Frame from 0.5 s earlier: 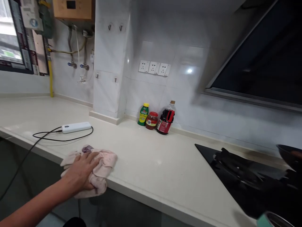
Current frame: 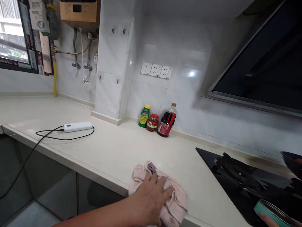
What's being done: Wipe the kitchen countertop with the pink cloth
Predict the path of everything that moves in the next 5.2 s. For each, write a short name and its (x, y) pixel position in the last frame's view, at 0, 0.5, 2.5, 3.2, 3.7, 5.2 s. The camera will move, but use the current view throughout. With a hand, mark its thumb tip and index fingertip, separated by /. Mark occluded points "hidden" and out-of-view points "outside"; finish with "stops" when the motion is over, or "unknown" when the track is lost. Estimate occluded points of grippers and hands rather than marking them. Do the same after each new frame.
pink cloth: (159, 192) (170, 198) hidden (136, 174) (198, 190) (146, 144)
left hand: outside/(173, 188) outside/(180, 189) (106, 155)/(106, 150) (104, 152)/(105, 148) (107, 154)/(105, 150) (100, 154)/(101, 145)

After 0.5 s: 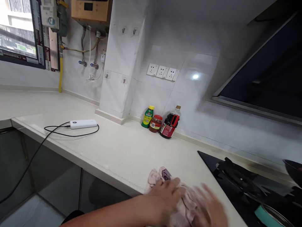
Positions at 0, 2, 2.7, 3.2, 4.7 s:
pink cloth: (174, 199) hidden (140, 173) (200, 192) (149, 144)
left hand: outside/(183, 190) (111, 153)/(111, 148) (110, 150)/(110, 146) (112, 152)/(110, 148) (107, 151)/(107, 143)

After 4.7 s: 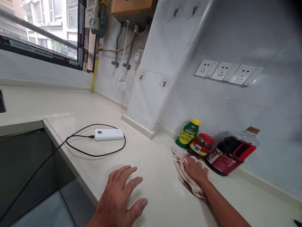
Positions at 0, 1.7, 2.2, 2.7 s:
pink cloth: (190, 175) outside hidden hidden
left hand: (140, 199)/(142, 182) outside (123, 173)/(123, 168) (122, 165)/(121, 159)
right hand: (183, 162)/(185, 159) outside unknown

